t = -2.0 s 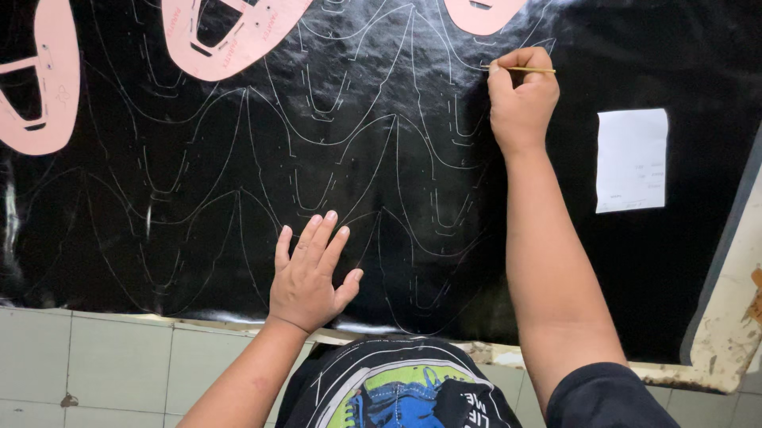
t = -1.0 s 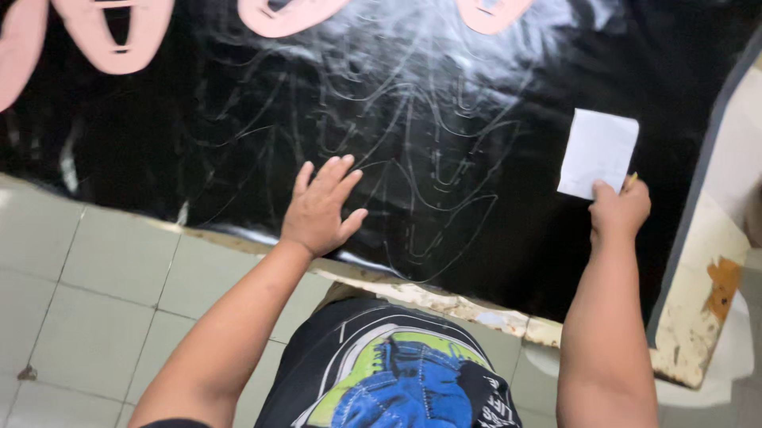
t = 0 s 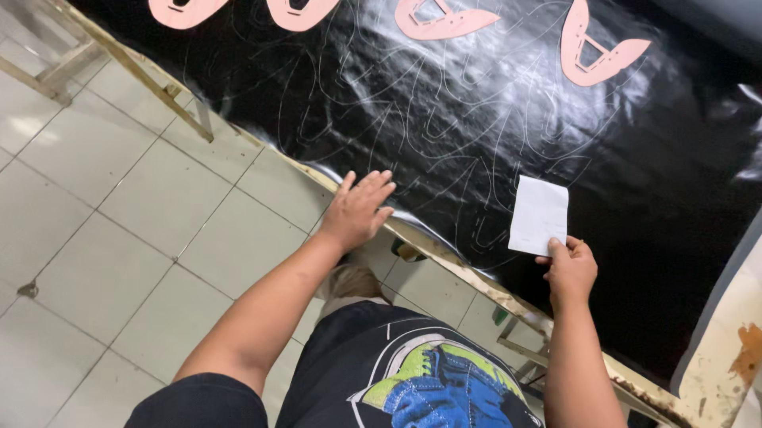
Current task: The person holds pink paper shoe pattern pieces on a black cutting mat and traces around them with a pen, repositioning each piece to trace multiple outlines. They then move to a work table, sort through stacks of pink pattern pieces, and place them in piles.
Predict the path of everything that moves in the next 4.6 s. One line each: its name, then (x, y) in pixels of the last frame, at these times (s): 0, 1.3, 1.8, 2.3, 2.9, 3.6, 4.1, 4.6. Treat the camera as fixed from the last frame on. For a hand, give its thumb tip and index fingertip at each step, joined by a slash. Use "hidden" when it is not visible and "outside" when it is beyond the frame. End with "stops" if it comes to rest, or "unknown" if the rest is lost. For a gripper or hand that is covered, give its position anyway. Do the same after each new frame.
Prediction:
thin gold pen: hidden (451, 139) (334, 79) (133, 25) hidden hidden hidden hidden
small white paper note: (539, 216) (394, 62) (394, 62) hidden hidden hidden hidden hidden
left hand: (390, 210)/(392, 184) (285, 167)/(287, 140) (197, 151)/(197, 131) (17, 159)/(28, 157) outside outside outside outside
right hand: (554, 240)/(557, 237) (432, 141)/(443, 134) (315, 82)/(320, 77) (121, 33)/(129, 36) outside outside outside outside

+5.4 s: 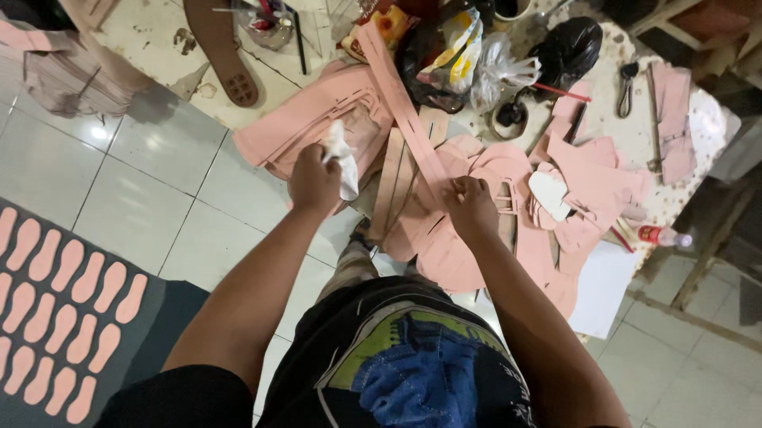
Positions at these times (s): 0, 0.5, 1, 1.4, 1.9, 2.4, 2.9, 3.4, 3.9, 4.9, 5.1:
crumpled white tissue: (342, 160) (329, 136) (362, 155) stops
long pink strap pattern: (402, 113) (402, 113) (402, 113) (402, 113) (402, 113) (402, 113) (402, 113) (433, 122) (399, 167) (467, 190) (464, 189)
pink insole pattern pair: (438, 226) (438, 226) (438, 226) (438, 215) (436, 215) (441, 211) (460, 234) (541, 288) (515, 278) (489, 262) (492, 264)
large pink U-shaped upper pattern: (512, 196) (512, 196) (512, 196) (511, 209) (492, 205) (499, 180) (515, 205) (602, 256) (574, 234) (538, 214) (539, 215)
tan cardboard strip patterns: (396, 172) (396, 172) (396, 172) (428, 165) (444, 164) (458, 174) (484, 187) (529, 206) stops
left hand: (339, 144)/(329, 135) (378, 167)/(372, 165) (433, 191)/(413, 159) (435, 189)/(407, 145) (443, 182)/(419, 164) (427, 202)/(421, 178) (439, 204)/(428, 181) (453, 104)/(443, 107) (430, 149)/(429, 149) (475, 219)/(480, 182) (479, 216)/(474, 191)
right hand: (438, 181)/(453, 168) (432, 185)/(453, 168) (477, 231)/(505, 214) (462, 235)/(478, 214) (477, 248)/(498, 242) (468, 238)/(481, 234) (489, 256)/(489, 247) (560, 316)/(560, 308) (536, 292)/(534, 286) (520, 273)/(515, 262) (526, 275)/(520, 261)

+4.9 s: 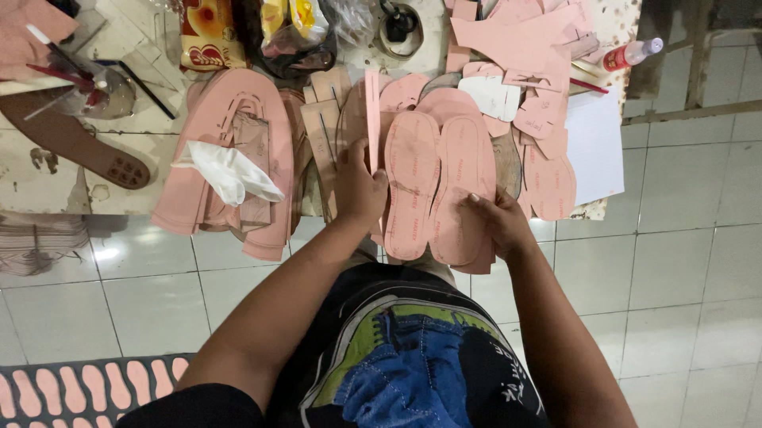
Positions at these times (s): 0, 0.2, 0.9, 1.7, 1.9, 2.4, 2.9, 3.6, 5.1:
long pink strap pattern: (373, 128) (373, 128) (365, 145) (335, 161) (326, 167) (346, 165) (371, 160) (282, 182) (67, 142)
pink insole pattern pair: (437, 187) (441, 186) (462, 161) (519, 122) stops
large pink U-shaped upper pattern: (452, 109) (455, 109) (472, 75) (454, 146) stops
tan cardboard strip patterns: (324, 137) (324, 137) (324, 137) (324, 137) (324, 137) (348, 120) (360, 118) (264, 147) hidden
left hand: (386, 157)/(367, 116) (389, 151)/(371, 128) (385, 159)/(380, 145) (341, 156)/(331, 136) (330, 161)/(322, 132) (360, 149)/(335, 130) (387, 148)/(375, 152) (301, 174)/(293, 151) (361, 174)/(334, 148)
right hand: (463, 183)/(457, 173) (469, 182)/(461, 169) (489, 163)/(478, 150) (452, 160)/(455, 135) (358, 187)/(338, 162) (367, 198)/(363, 164) (369, 177)/(374, 145) (329, 188)/(320, 145) (410, 211)/(412, 169)

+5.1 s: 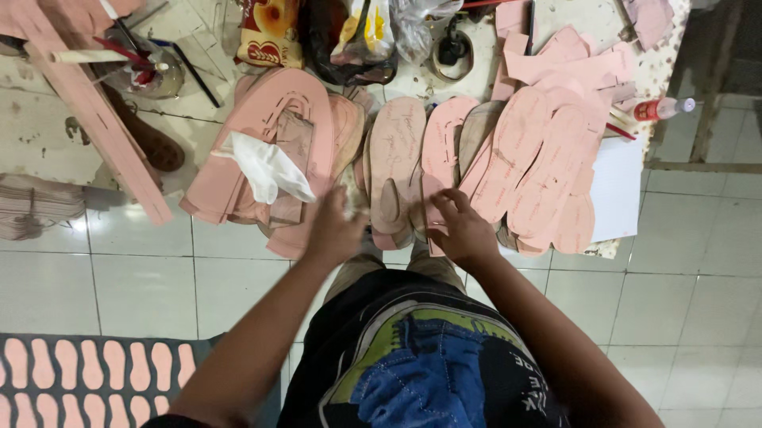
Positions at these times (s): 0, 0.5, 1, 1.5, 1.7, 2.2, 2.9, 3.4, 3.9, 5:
thin gold pen: hidden hidden hidden hidden (422, 204) (394, 175) hidden hidden hidden hidden
pink insole pattern pair: (538, 160) (538, 160) (538, 160) (538, 160) (538, 160) (538, 160) (538, 160) (524, 148) (525, 147) (339, 194)
large pink U-shaped upper pattern: (476, 172) (476, 172) (476, 172) (476, 172) (476, 172) (476, 172) (476, 172) (476, 172) (476, 172) (540, 138)
pale sole pattern stack with cutout: (396, 166) (379, 160) (320, 173) (279, 161) (286, 172) (302, 194) (345, 194) (434, 173) (418, 169) (334, 121)
left hand: (378, 189)/(354, 160) (363, 174)/(358, 176) (279, 190)/(279, 175) (263, 205)/(259, 176) (263, 207)/(266, 183) (281, 212)/(281, 202) (309, 213)/(321, 191) (387, 175)/(395, 145) (401, 186)/(339, 126) (324, 223)/(317, 195)
right hand: (418, 230)/(424, 189) (414, 235)/(432, 178) (433, 230)/(435, 191) (411, 217)/(424, 179) (408, 201)/(426, 166) (360, 164)/(370, 154) (463, 163)/(506, 144) (513, 194)/(553, 185) (480, 195)/(566, 159) (490, 193)/(528, 164)

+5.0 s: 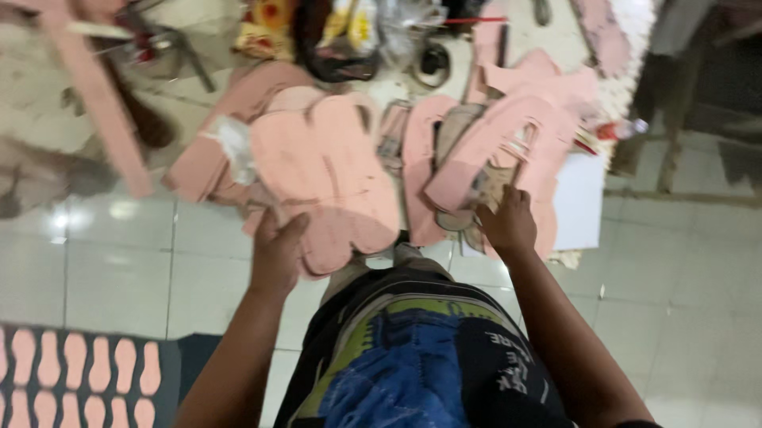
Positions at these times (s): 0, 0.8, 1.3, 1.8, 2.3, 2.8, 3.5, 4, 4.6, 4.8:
thin gold pen: hidden hidden (678, 233) (672, 86) (579, 144) hidden hidden hidden hidden hidden
pink insole pattern pair: (324, 184) (382, 182) (352, 184) (388, 215) (393, 201) (430, 193) (405, 193) (375, 178) (458, 186) (479, 208)
large pink U-shaped upper pattern: (512, 149) (593, 144) (738, 145) (621, 62) (604, 80) stops
pale sole pattern stack with cutout: (321, 107) (409, 127) (380, 120) (400, 151) (405, 141) (460, 156) (449, 185) (396, 176) (412, 145) (418, 135)
pink U-shaped upper pattern with crossbar: (423, 160) (423, 160) (423, 160) (423, 160) (423, 160) (423, 160) (444, 182) (424, 207) (468, 165) (440, 156)
worn grey-brown insole patterns: (458, 137) (458, 137) (458, 137) (458, 137) (458, 137) (495, 185) (432, 225) (407, 208) (466, 203) (496, 228)
left hand: (307, 209)/(303, 184) (366, 192)/(367, 168) (336, 207)/(332, 179) (372, 234)/(369, 208) (380, 206)/(377, 184) (408, 183)/(423, 178) (388, 166)/(401, 174) (384, 163)/(387, 173) (450, 155)/(446, 115) (452, 162)/(449, 143)
right hand: (467, 200)/(504, 176) (583, 194)/(573, 189) (663, 202)/(670, 198) (640, 47)/(639, 42) (558, 133)/(583, 130) (526, 199)/(514, 205) (436, 253)/(427, 254) (425, 278)/(426, 260) (465, 222)/(479, 190) (466, 206)/(462, 186)

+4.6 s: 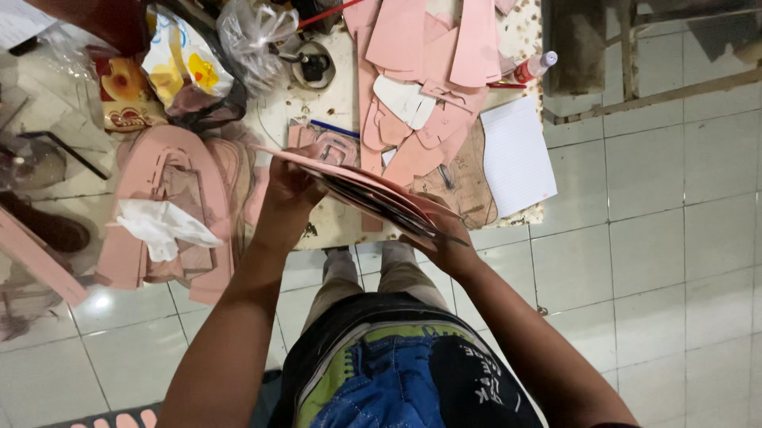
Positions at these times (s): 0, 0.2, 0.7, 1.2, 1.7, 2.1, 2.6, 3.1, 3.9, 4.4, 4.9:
pink insole pattern pair: (363, 196) (399, 207) (389, 145) (411, 70) (139, 238) outside outside outside hidden hidden hidden
large pink U-shaped upper pattern: (433, 36) (433, 36) (433, 36) (433, 36) (433, 36) (433, 36) (433, 36) (433, 36) (433, 36) (433, 36) (461, 1)
pale sole pattern stack with cutout: (311, 165) (312, 152) (316, 120) (336, 31) hidden hidden hidden hidden hidden hidden hidden
pink U-shaped upper pattern with crossbar: (351, 178) (321, 179) (78, 168) outside outside outside outside outside (407, 57) (441, 27) outside
worn grey-brown insole patterns: (381, 208) (424, 222) (302, 171) (305, 67) hidden hidden hidden hidden hidden hidden hidden
left hand: (337, 170)/(319, 129) (349, 172)/(339, 154) (210, 204)/(230, 181) (126, 261)/(153, 246) outside outside outside (140, 308)/(181, 276) (274, 233)/(304, 221) (337, 235)/(349, 228) (346, 244)/(356, 239)
right hand: (390, 226)/(391, 189) (385, 210)/(377, 189) (410, 195)/(408, 183) (440, 140)/(446, 134) (166, 244)/(168, 221) outside (59, 272)/(79, 270) (295, 240)/(293, 230) (458, 122)/(457, 113) (455, 46)/(488, 42) (443, 51)/(477, 44)

